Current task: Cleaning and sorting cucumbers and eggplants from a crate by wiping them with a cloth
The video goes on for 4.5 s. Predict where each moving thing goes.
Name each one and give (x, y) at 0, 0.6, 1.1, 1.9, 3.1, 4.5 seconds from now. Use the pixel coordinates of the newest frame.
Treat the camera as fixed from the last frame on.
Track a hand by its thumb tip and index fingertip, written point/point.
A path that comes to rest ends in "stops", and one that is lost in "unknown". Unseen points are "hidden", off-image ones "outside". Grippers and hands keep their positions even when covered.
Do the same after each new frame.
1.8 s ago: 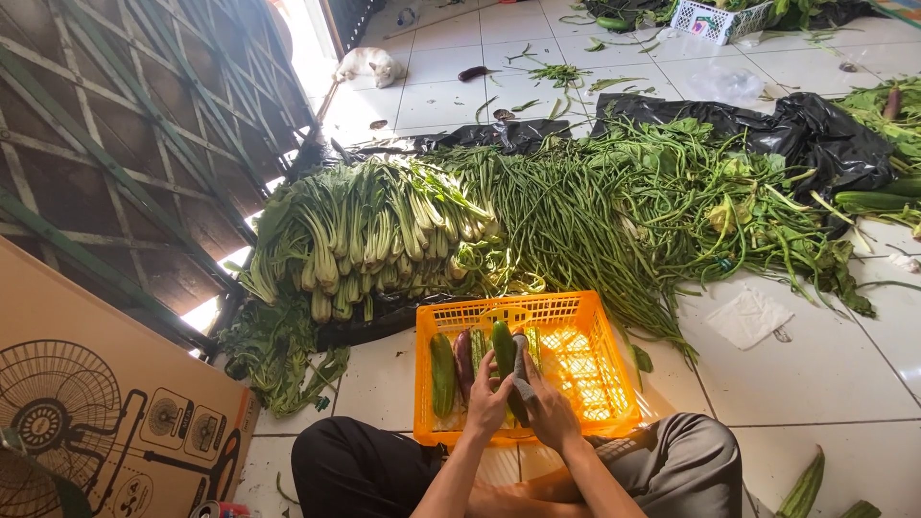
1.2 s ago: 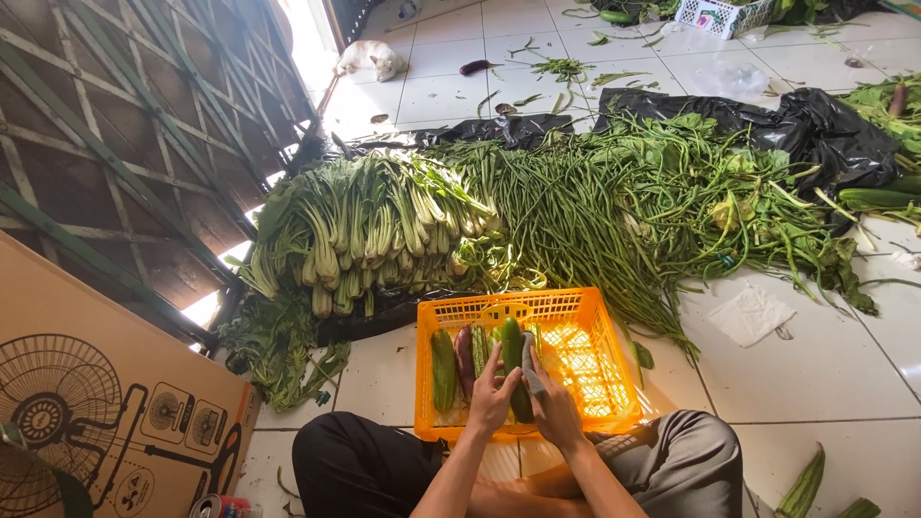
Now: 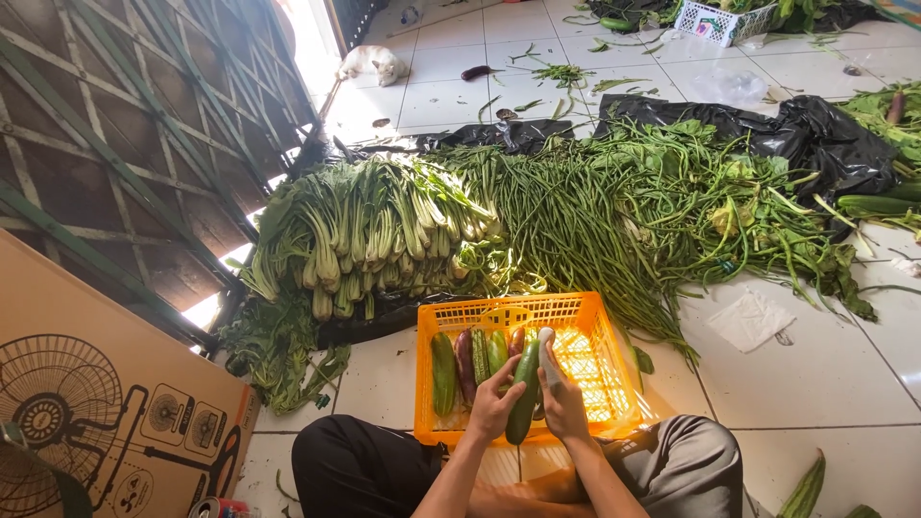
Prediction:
right hand: (538, 373)/(541, 344) (529, 379)/(530, 349) (534, 375)/(537, 348) (538, 371)/(542, 348) (542, 370)/(544, 351) (525, 383)/(524, 355)

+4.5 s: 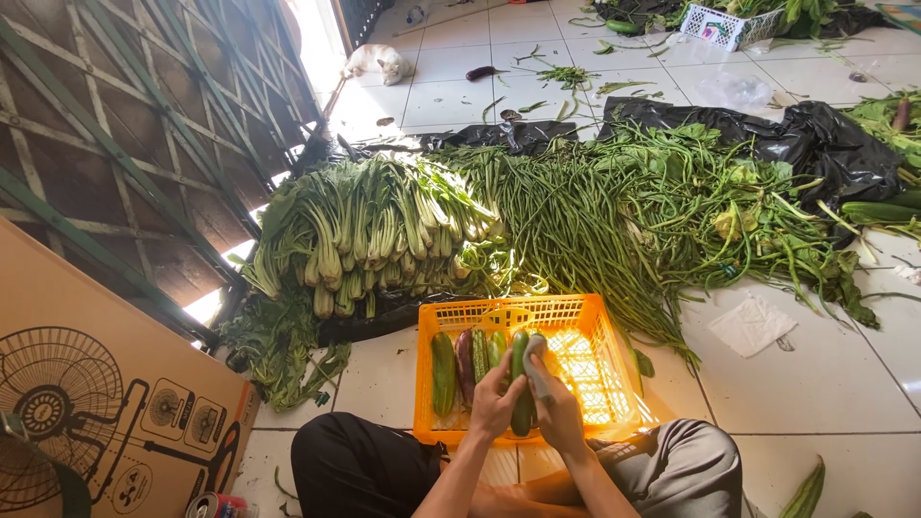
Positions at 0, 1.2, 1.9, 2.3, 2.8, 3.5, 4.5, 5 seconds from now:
dark green cucumber: (521, 383) (525, 389) (526, 389) (527, 390) (515, 373) (475, 358) (475, 361) (501, 365)
gray wiping cloth: (535, 364) (541, 364) (542, 363) (541, 364) (535, 368) (516, 379) (524, 377) (527, 372)
left hand: (523, 378)/(511, 346) (529, 387)/(516, 353) (529, 387)/(516, 352) (528, 387)/(517, 353) (515, 374)/(498, 342) (468, 362)/(473, 353) (473, 366)/(463, 360) (524, 390)/(499, 363)
right hand: (529, 385)/(528, 358) (535, 382)/(537, 355) (535, 381)/(537, 356) (536, 381)/(538, 355) (532, 384)/(526, 355) (523, 400)/(509, 373) (531, 399)/(523, 364) (534, 394)/(525, 363)

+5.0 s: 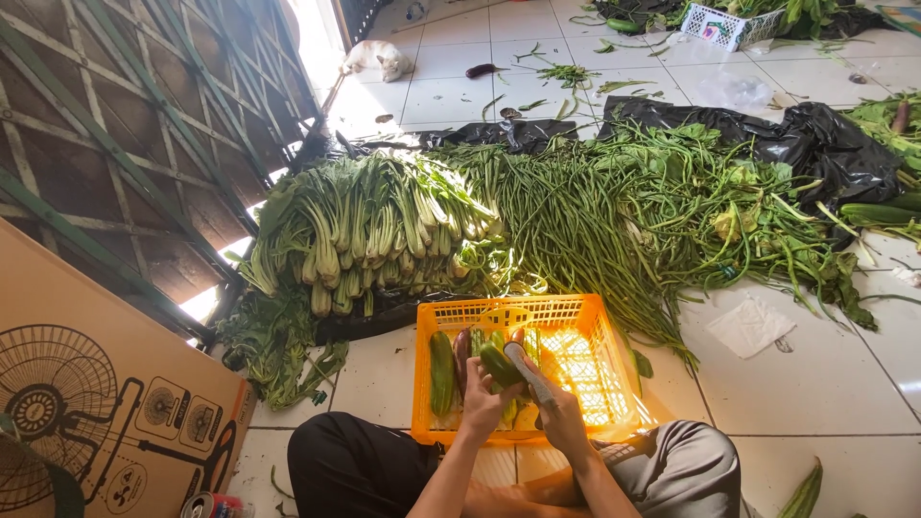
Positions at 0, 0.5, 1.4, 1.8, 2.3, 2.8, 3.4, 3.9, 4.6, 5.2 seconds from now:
dark green cucumber: (499, 364) (498, 371) (520, 395) (511, 379) (513, 392) stops
gray wiping cloth: (525, 371) (527, 371) (550, 365) (530, 371) (542, 369) stops
left hand: (522, 389)/(497, 362) (520, 386)/(499, 370) (516, 379)/(525, 368) (505, 367)/(501, 353) (509, 378)/(520, 363) (516, 386)/(528, 367) (511, 380)/(519, 359) (517, 385)/(527, 364) (510, 375)/(517, 358) (513, 377)/(519, 358)
right hand: (532, 393)/(524, 362) (532, 389)/(528, 361) (548, 375)/(549, 350) (528, 389)/(524, 361) (544, 376)/(544, 351) (555, 374)/(548, 372) (545, 376)/(543, 366) (548, 375)/(550, 351) (541, 378)/(538, 356) (542, 376)/(541, 353)

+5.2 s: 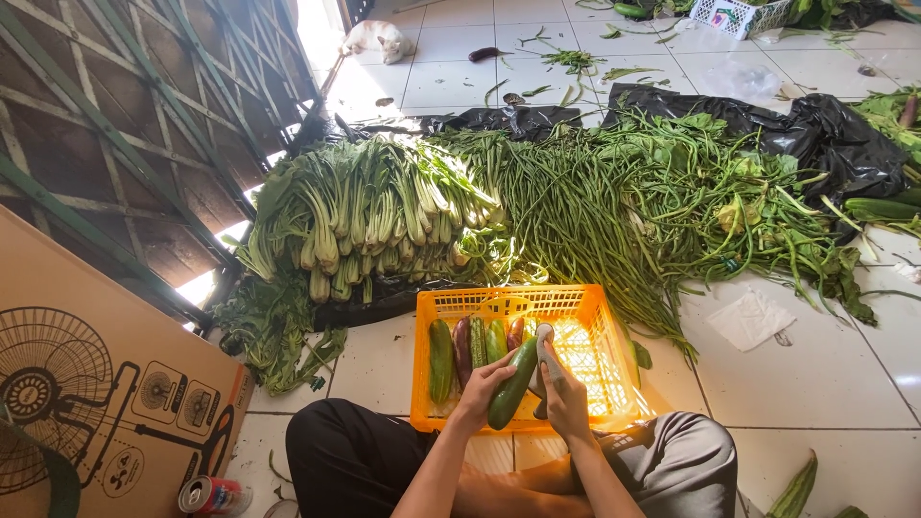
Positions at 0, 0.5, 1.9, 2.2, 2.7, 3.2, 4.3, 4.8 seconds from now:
dark green cucumber: (514, 384) (514, 383) (511, 380) (511, 362) (504, 359) (481, 361) (499, 360) (480, 347)
gray wiping cloth: (544, 358) (544, 357) (528, 357) (525, 360) (533, 353) (504, 356) (540, 355) (518, 353)
left hand: (512, 370)/(519, 350) (512, 369)/(518, 349) (508, 362)/(509, 344) (512, 367)/(511, 343) (519, 379)/(503, 350) (507, 371)/(500, 355) (512, 377)/(505, 350) (493, 360)/(476, 335)
right hand: (543, 370)/(541, 346) (541, 370)/(543, 345) (528, 385)/(520, 356) (527, 382)/(520, 353) (535, 375)/(528, 348) (510, 383)/(497, 357) (543, 356)/(532, 351) (530, 395)/(522, 349)

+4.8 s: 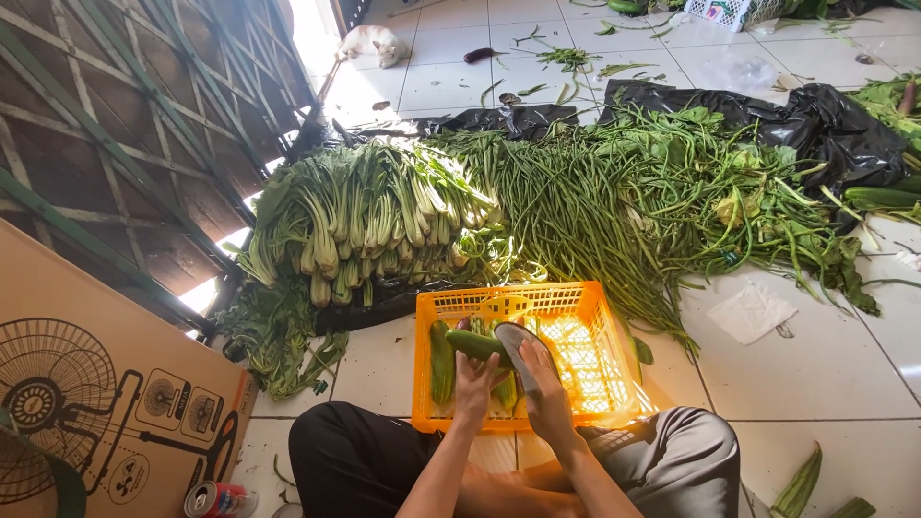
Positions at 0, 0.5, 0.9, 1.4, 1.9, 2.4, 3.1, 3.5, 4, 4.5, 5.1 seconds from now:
dark green cucumber: (481, 347) (487, 351) (487, 350) (489, 350) (487, 349) (484, 346) (483, 341) (479, 346) (500, 370) (467, 328) (477, 317)
gray wiping cloth: (518, 351) (530, 389) (532, 387) (533, 387) (534, 386) (536, 390) (548, 349) (524, 346) (506, 329) (481, 363) (472, 351)
left hand: (494, 359)/(477, 334) (485, 355)/(476, 335) (485, 356)/(478, 338) (491, 359)/(478, 334) (489, 355)/(478, 333) (483, 343)/(474, 328) (484, 341)/(466, 323) (479, 349)/(469, 335) (495, 354)/(495, 334) (463, 349)/(457, 326) (466, 359)/(483, 340)
right hand: (531, 392)/(521, 347) (531, 359)/(526, 357) (529, 357)/(534, 392) (523, 361)/(534, 389) (525, 359)/(533, 388) (521, 357)/(532, 383) (557, 342)/(549, 352) (524, 370)/(516, 347) (501, 353)/(493, 329) (483, 403)/(477, 365) (471, 387)/(461, 352)

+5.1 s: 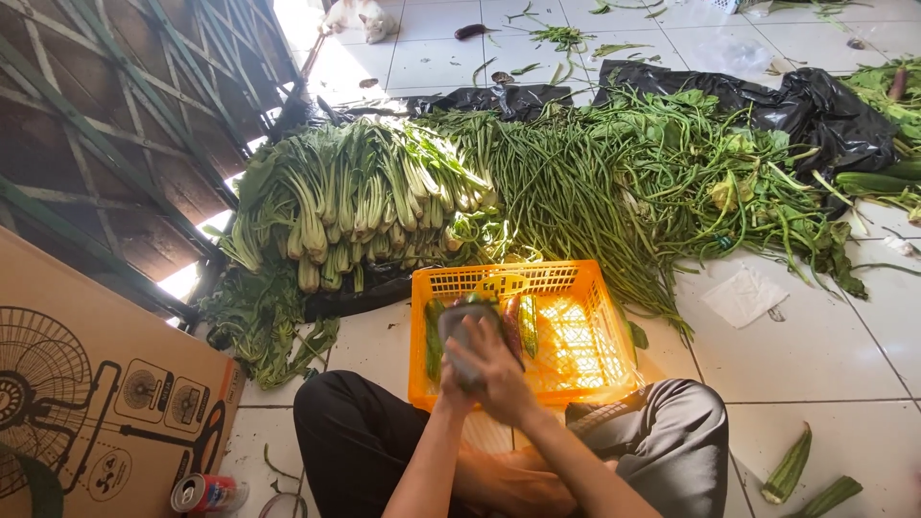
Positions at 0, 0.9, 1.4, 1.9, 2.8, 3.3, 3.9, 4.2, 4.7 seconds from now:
dark green cucumber: (472, 302) (475, 306) (478, 358) (470, 313) (480, 309) (476, 373) (486, 361) (453, 320) (489, 356)
gray wiping cloth: (466, 337) (476, 338) (481, 308) (476, 350) (481, 341) (476, 318) (494, 297) (471, 362) (500, 296)
left hand: (461, 344)/(478, 326) (454, 338)/(470, 329) (469, 333)/(475, 319) (448, 340)/(465, 332) (477, 339)/(479, 313) (461, 333)/(471, 322) (478, 332)/(481, 312) (459, 347)/(459, 328) (479, 338)/(489, 316)
right hand: (465, 373)/(455, 338) (472, 387)/(460, 349) (482, 335)/(473, 305) (475, 387)/(463, 354) (471, 374)/(469, 338) (474, 350)/(468, 316) (495, 320)/(490, 288) (462, 407)/(449, 372) (496, 309)/(498, 289)

